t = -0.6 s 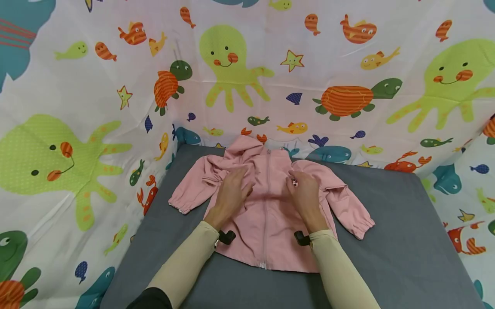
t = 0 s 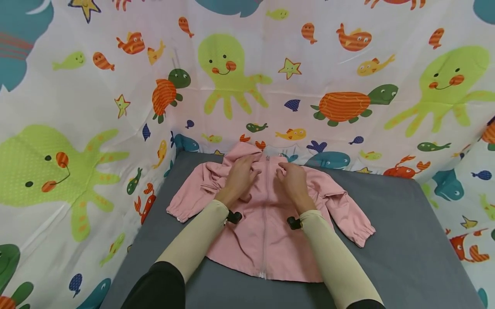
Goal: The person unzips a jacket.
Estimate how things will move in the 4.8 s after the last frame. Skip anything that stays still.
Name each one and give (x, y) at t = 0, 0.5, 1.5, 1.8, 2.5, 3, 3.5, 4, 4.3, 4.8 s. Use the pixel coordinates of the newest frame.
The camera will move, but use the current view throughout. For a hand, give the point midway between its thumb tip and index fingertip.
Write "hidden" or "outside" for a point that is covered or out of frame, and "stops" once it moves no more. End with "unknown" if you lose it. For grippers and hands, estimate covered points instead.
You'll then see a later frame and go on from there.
left hand: (261, 163) (266, 156) (267, 155) (264, 154) (254, 130) (245, 104) (247, 114) (241, 134) (237, 165) (235, 206)
right hand: (280, 166) (273, 164) (267, 159) (267, 154) (262, 199) (249, 265) (244, 274) (255, 236) (260, 227) (259, 224)

